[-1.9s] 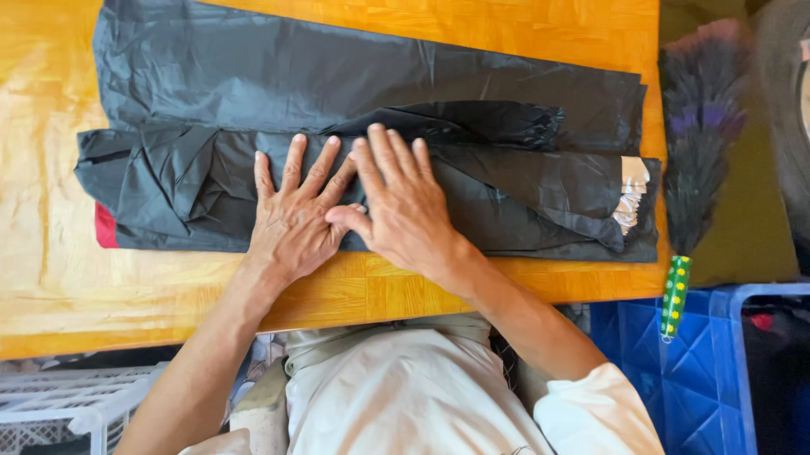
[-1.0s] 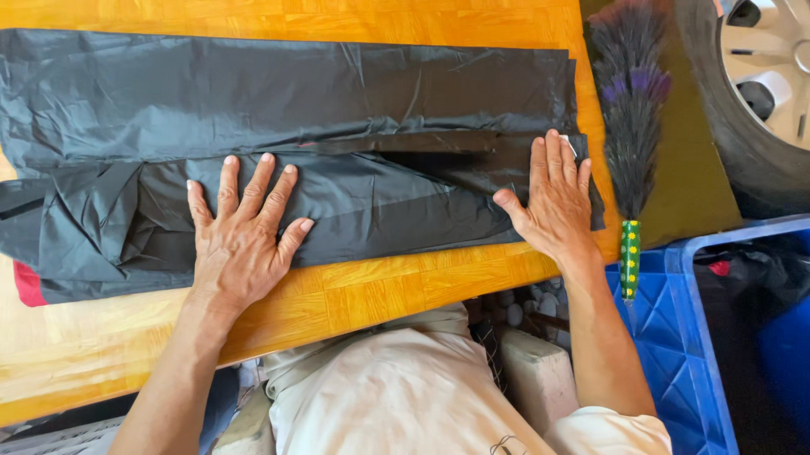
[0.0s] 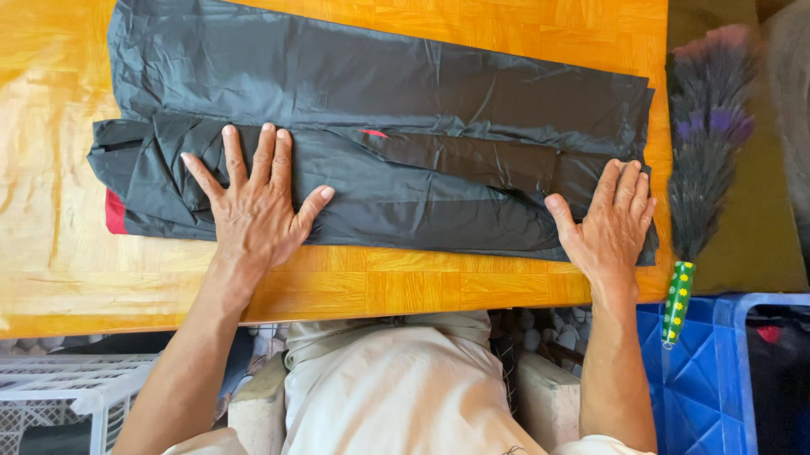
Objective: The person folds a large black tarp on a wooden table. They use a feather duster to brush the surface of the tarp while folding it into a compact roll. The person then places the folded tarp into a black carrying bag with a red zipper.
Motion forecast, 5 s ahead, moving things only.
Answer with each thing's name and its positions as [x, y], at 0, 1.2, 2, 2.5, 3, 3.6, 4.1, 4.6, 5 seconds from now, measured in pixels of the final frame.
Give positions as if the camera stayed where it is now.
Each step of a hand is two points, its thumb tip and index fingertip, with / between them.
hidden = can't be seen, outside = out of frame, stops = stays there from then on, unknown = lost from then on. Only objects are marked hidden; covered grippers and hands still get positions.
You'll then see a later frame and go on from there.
feather duster with green handle: [702, 177] [702, 177] [702, 177] [702, 177] [702, 177] [702, 177] [718, 193] [571, 119] [286, 238]
left hand: [330, 191]/[283, 131] [356, 186]/[367, 175] [425, 147]/[428, 129] [421, 155]/[426, 132] [370, 142]/[346, 87] [301, 131]/[246, 72] [57, 106]/[93, 61] [181, 180]/[130, 134] outside
right hand: [553, 198]/[618, 162] [554, 205]/[561, 200] [461, 162]/[474, 123] [481, 155]/[517, 120] [502, 150]/[546, 108] [523, 149]/[564, 106] [710, 269]/[714, 273] [601, 202]/[586, 201] [417, 253]/[370, 238]

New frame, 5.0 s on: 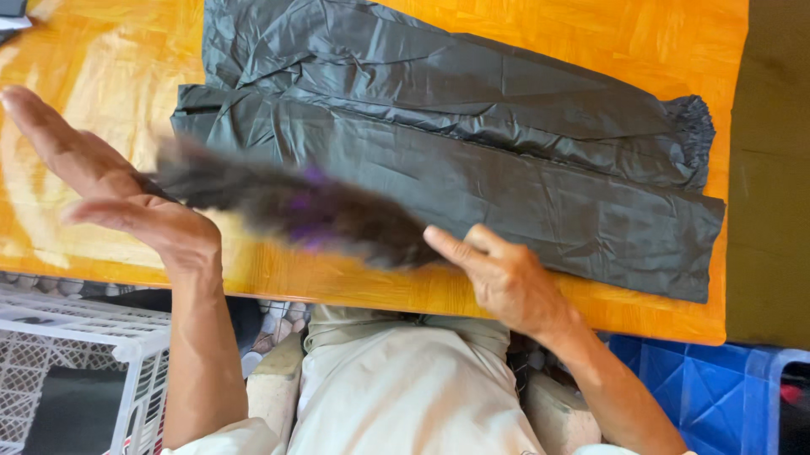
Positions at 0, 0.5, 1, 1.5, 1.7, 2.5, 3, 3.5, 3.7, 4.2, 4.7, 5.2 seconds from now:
black tarp-like raincoat with red trim: [449, 145] [444, 146] [450, 140] [442, 132] [451, 133] [460, 132] [445, 131] [461, 128] [461, 128] [450, 136] [460, 136] [457, 130]
feather duster with green handle: [354, 221] [379, 103] [377, 105] [715, 210] [793, 221] [540, 220] [679, 258] [351, 219] [382, 218] [755, 276] [780, 251] [794, 254]
left hand: [66, 213]/[7, 106] [379, 161]/[318, 109] [382, 162]/[335, 115] [386, 158]/[338, 104] [384, 158]/[344, 99] [469, 246]/[480, 186] [437, 230]/[412, 153] [284, 234]/[218, 138] [308, 204]/[260, 127] [386, 235]/[394, 208] [379, 210]/[392, 207] [383, 45]/[389, 61]
right hand: [472, 256]/[433, 234] [465, 139]/[428, 111] [446, 167]/[421, 128] [712, 293]/[722, 249] [774, 296]/[799, 267] [589, 321]/[575, 266] [651, 348]/[673, 309] [412, 304]/[381, 259] [443, 299]/[416, 252] [721, 353]/[745, 328] [704, 330]/[727, 301] [705, 328]/[733, 301]

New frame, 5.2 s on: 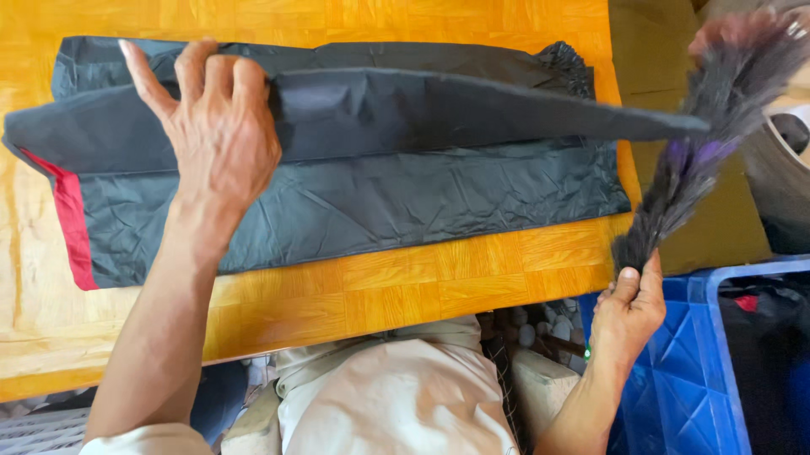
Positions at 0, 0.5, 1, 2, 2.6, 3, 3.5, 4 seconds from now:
feather duster with green handle: [677, 187] [643, 152] [508, 149] [281, 189] [484, 139] [669, 158] [661, 147] [661, 147]
left hand: [237, 88]/[247, 102] [344, 149]/[327, 108] [346, 150]/[334, 109] outside [228, 141]/[195, 95] [228, 140]/[198, 96] [273, 132]/[252, 108] [190, 262]/[210, 201]
right hand: [632, 273]/[650, 241] [614, 253]/[635, 216] [551, 251]/[531, 193] [394, 244]/[339, 206] [535, 233]/[522, 177] [677, 235]/[683, 202] [615, 186]/[618, 151] [572, 219]/[539, 168]

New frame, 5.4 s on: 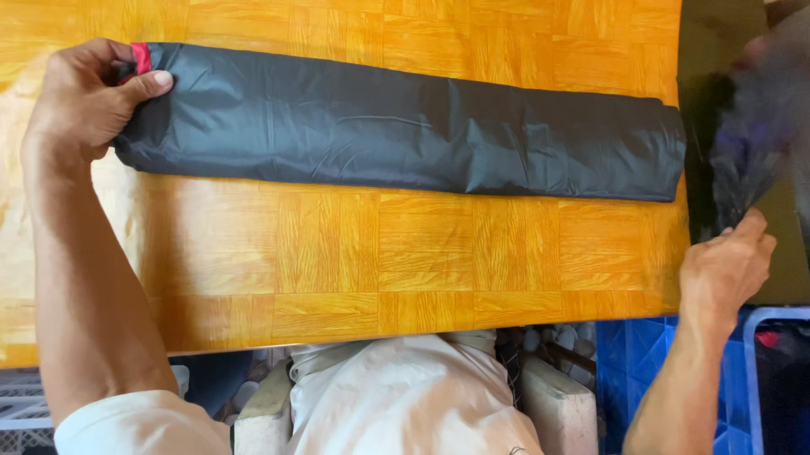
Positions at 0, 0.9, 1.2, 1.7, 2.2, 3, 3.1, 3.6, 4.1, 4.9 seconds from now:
black tarp-like raincoat with red trim: [399, 129] [408, 127] [396, 122] [394, 128] [401, 132] [379, 166] [375, 167] [361, 170] [357, 174] [355, 173]
feather duster with green handle: [747, 177] [520, 166] [735, 203] [746, 207] stops
left hand: [170, 76]/[147, 70] [159, 65]/[160, 67] [151, 58]/[123, 18] [301, 130]/[297, 58] [293, 132]/[275, 94] [269, 210]/[261, 203] [261, 237]/[280, 179] [394, 230]/[409, 181] [437, 237]/[412, 166] [471, 235]/[481, 173]
right hand: [727, 240]/[752, 214] [550, 253]/[539, 192] [735, 262]/[746, 223] [587, 149]/[603, 81] [562, 147]/[554, 132] [557, 202]/[530, 179] [559, 191]/[536, 182] [520, 250]/[534, 182] [481, 162]/[517, 114] [474, 234]/[498, 158]

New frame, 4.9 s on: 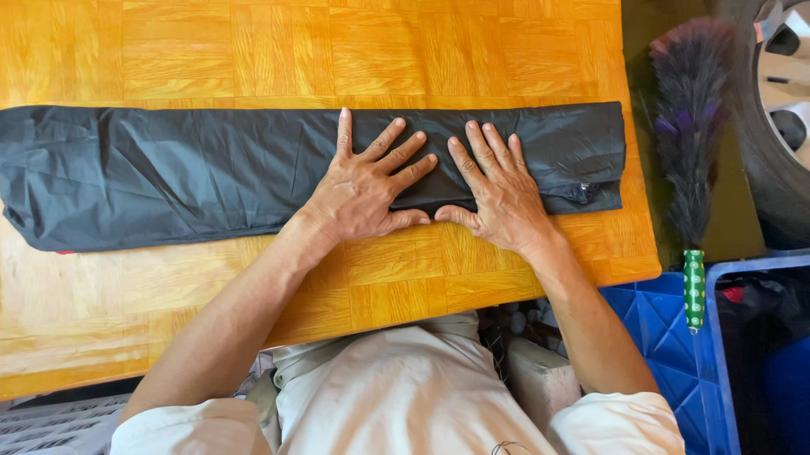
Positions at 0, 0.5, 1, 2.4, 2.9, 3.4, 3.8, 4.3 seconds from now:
black tarp-like raincoat with red trim: [310, 171] [311, 172] [316, 172] [315, 171] [315, 170] [324, 169] [322, 171] [333, 168]
left hand: [431, 221]/[435, 158] [427, 222]/[433, 162] [428, 221]/[435, 158] [428, 191]/[415, 131] [409, 169]/[397, 116] [288, 163]/[250, 111] [259, 155]/[239, 108] [199, 153]/[108, 106]
right hand: [436, 220]/[450, 142] [394, 161]/[405, 105] [508, 126]/[562, 99] [529, 117]/[583, 103] [405, 155]/[425, 107] [382, 183]/[423, 108] [246, 245]/[243, 121] [241, 239]/[239, 117]

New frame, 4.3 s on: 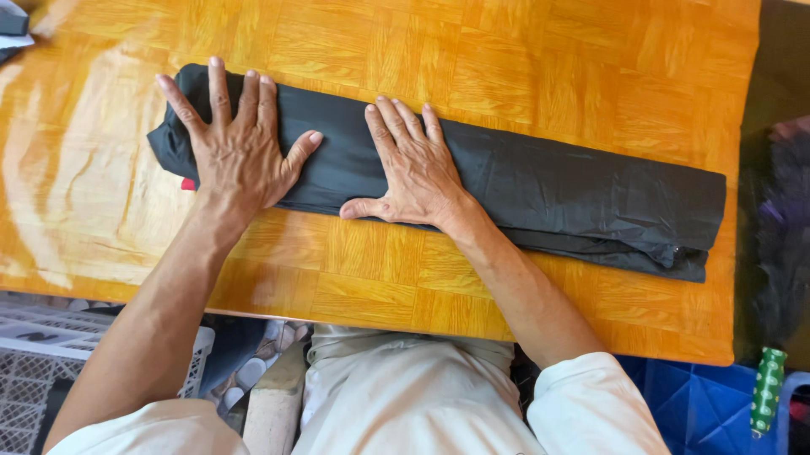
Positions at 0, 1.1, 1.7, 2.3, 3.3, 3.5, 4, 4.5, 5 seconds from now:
left hand: [324, 131]/[264, 72] [280, 105]/[212, 70] [261, 118]/[199, 44] [253, 113]/[196, 59] [345, 147]/[305, 88] [337, 127]/[283, 81] [321, 117]/[220, 66] [319, 183]/[266, 75] [308, 197]/[266, 78]
right hand: [341, 217]/[370, 107] [293, 221]/[306, 104] [293, 225]/[304, 102] [293, 231]/[307, 102] [338, 215]/[366, 113] [339, 215]/[367, 113] [339, 222]/[368, 113] [347, 222]/[378, 113] [367, 225]/[401, 119]

